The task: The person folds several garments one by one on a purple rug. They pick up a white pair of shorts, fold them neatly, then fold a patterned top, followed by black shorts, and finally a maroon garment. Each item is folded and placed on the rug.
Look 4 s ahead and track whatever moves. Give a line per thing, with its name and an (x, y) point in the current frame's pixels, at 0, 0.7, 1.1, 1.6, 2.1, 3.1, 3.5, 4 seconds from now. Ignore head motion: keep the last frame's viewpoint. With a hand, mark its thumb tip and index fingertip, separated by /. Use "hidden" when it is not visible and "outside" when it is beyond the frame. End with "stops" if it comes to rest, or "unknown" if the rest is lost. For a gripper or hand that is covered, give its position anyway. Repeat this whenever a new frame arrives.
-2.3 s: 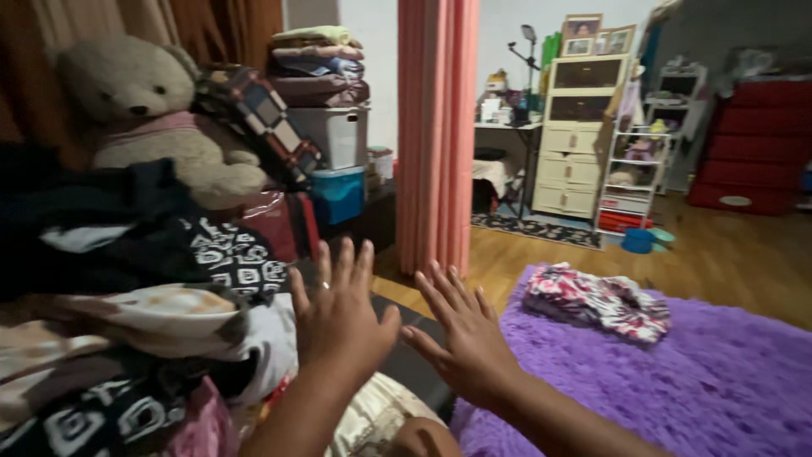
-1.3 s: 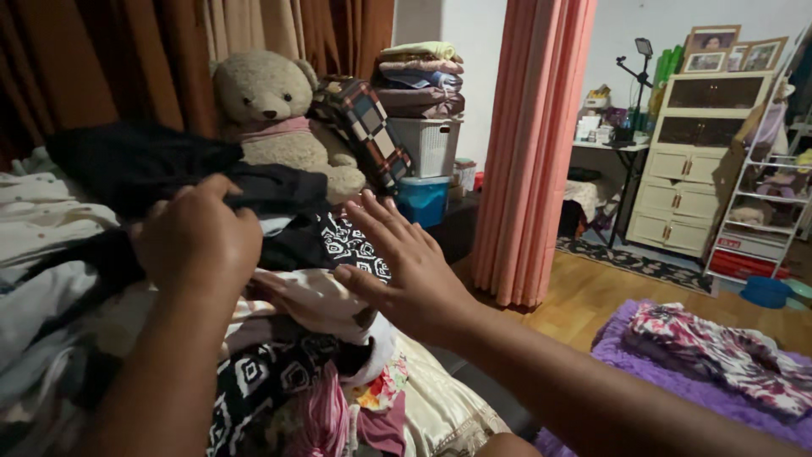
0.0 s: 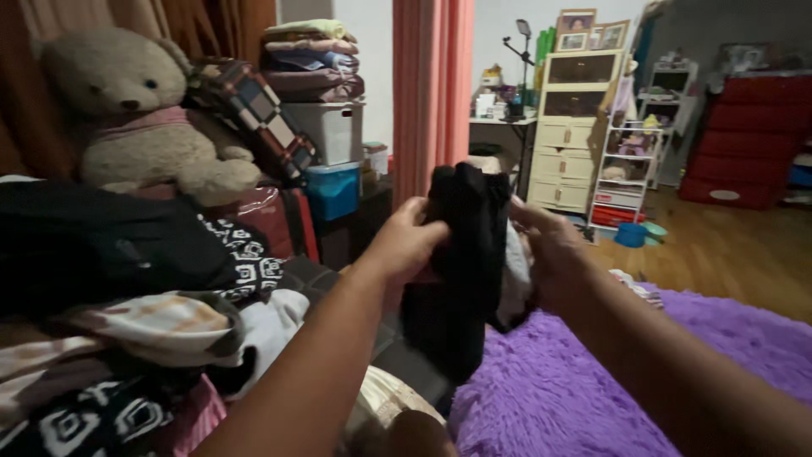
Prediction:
black shorts with white pockets: (463, 267) (564, 317) (646, 269) (754, 291) outside (718, 428) (718, 431) (718, 413)
left hand: (451, 228)/(448, 208) (533, 192)/(541, 172) (551, 136)/(535, 132) (709, 134)/(713, 132) outside (553, 397)/(539, 396) (557, 412)/(535, 390) (563, 395)/(567, 391)
right hand: (512, 199)/(482, 212) (675, 149)/(664, 141) outside outside outside (703, 328)/(689, 297) outside outside

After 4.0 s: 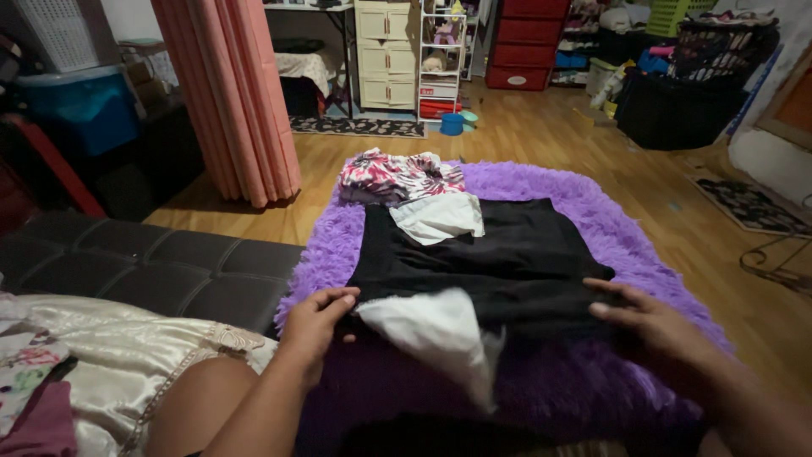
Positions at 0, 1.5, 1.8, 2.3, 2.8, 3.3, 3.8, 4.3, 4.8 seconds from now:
black shorts with white pockets: (472, 273) (489, 291) (495, 296) (489, 296) (491, 294) (492, 287) (490, 278) (480, 267) (496, 285)
left hand: (349, 300)/(356, 294) (364, 290)/(352, 290) (421, 242)/(413, 228) (428, 220)/(429, 225) (394, 246)/(390, 242) (395, 376)/(413, 321) (368, 354)/(400, 328) (354, 315)/(381, 298) (355, 289)/(369, 283)
right hand: (599, 314)/(593, 292) (428, 324)/(423, 290) (470, 262)/(466, 248) (487, 214)/(479, 217) (519, 254)/(515, 246) (534, 409)/(516, 332) (577, 379)/(538, 350) (606, 343)/(575, 290) (657, 312)/(633, 290)

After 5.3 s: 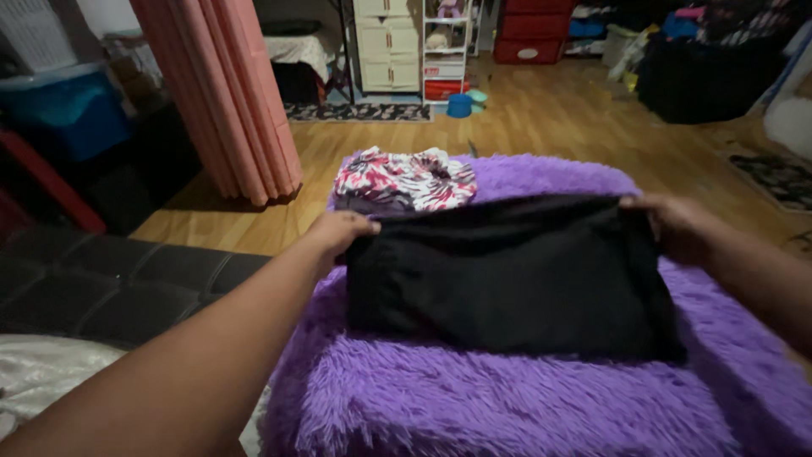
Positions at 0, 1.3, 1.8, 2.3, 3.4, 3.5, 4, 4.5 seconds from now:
black shorts with white pockets: (507, 279) (516, 274) (509, 270) (481, 277) (534, 267) (554, 275) stops
left hand: (377, 228)/(373, 228) (397, 272)/(363, 281) (405, 280)/(387, 250) (374, 301)/(360, 269) (589, 295)/(586, 259) (558, 281)/(555, 248) (506, 260)/(499, 240) (484, 225)/(470, 213)
right hand: (625, 203)/(618, 217) (556, 312)/(541, 285) (640, 295)/(655, 297) (606, 286)/(624, 264) (588, 256)/(573, 243) (607, 261)/(594, 239) (536, 301)/(538, 260) (498, 342)/(510, 288)

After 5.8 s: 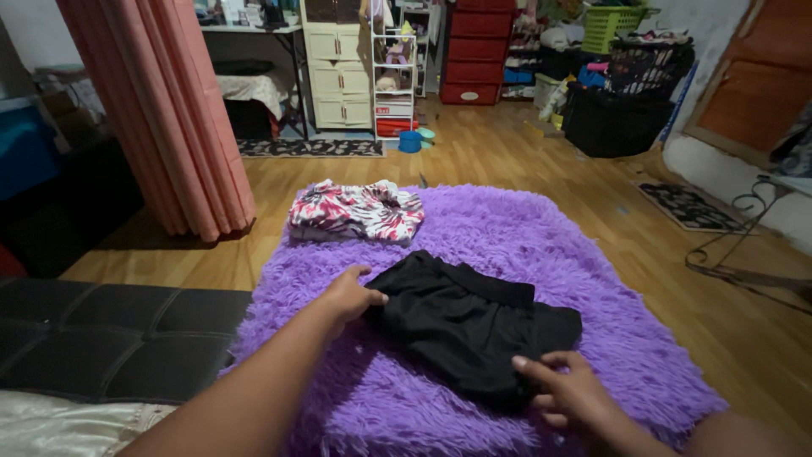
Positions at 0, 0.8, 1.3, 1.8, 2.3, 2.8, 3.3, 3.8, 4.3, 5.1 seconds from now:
black shorts with white pockets: (469, 328) (433, 304) (386, 197) (360, 211) (362, 215) (343, 219) stops
left hand: (386, 299)/(371, 273) (351, 284)/(371, 263) (304, 193)/(313, 167) (300, 213)/(302, 191) (292, 232)/(291, 218) (287, 244)/(261, 203) (259, 252)/(212, 181) (102, 295)/outside outside unknown
right hand: (525, 365)/(541, 367) (519, 302)/(511, 277) (453, 194)/(438, 169) (417, 227)/(414, 206) (418, 241)/(423, 226) (420, 243)/(428, 222) (375, 241)/(396, 181) (239, 280)/(254, 182) outside unknown

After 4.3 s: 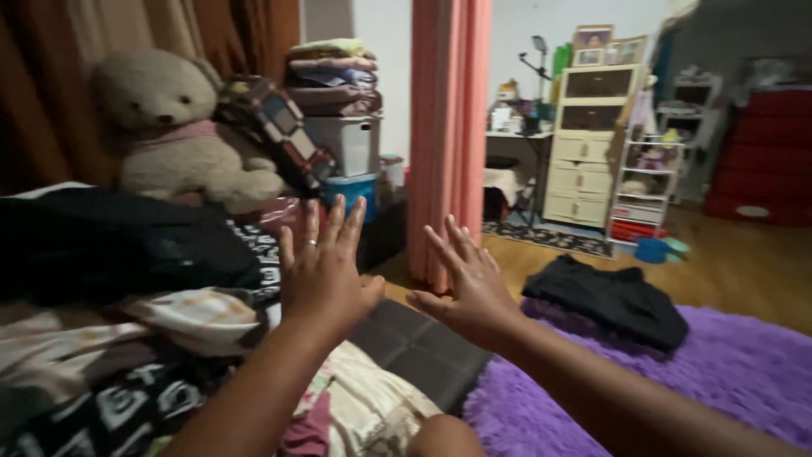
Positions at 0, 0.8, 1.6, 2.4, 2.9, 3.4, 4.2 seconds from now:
bundle of cream, peach-patterned and black clothes: (133, 317) (133, 317) (41, 350) (392, 349) (378, 343) (358, 337) (369, 330)
navy garment bunched with white cloth: hidden hidden (137, 375) (137, 375) (137, 375) (79, 423) (186, 370)
black garment with white geometric print: (108, 406) (108, 406) (171, 421) hidden hidden (241, 413) (267, 414)
left hand: (379, 280)/(360, 192) outside (27, 236)/(8, 216) (402, 294)/(383, 280) (369, 272)/(367, 273) (223, 413)/(208, 346) (273, 357)/(264, 323)
right hand: (410, 300)/(428, 227) (109, 391)/(123, 243) (202, 308)/(215, 274) (428, 340)/(420, 336) (371, 398)/(373, 299) (364, 361)/(364, 300) (367, 354)/(378, 304)

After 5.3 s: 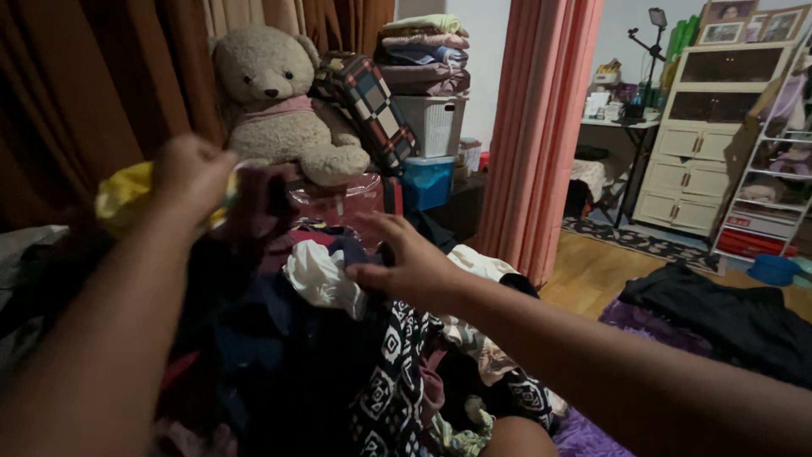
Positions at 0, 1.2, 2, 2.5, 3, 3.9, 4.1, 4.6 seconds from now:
maroon garment with white seams: (247, 216) (598, 172) (657, 224) (675, 252) (721, 306) (788, 388) (793, 408) (753, 376)
navy garment bunched with white cloth: (298, 324) hidden (420, 306) (408, 271) stops
yellow and white jersey: (140, 197) (479, 277) (345, 258) (345, 258) (345, 258) (345, 258) (345, 258) hidden
left hand: (235, 160)/(223, 167) (434, 300)/(408, 297) (435, 309)/(425, 250) (545, 227)/(532, 208) (770, 161)/(733, 138) outside outside outside
right hand: (350, 277)/(357, 217) (627, 146)/(617, 144) (790, 63)/(778, 55) (739, 137)/(753, 109) (756, 232)/(751, 159) outside outside outside

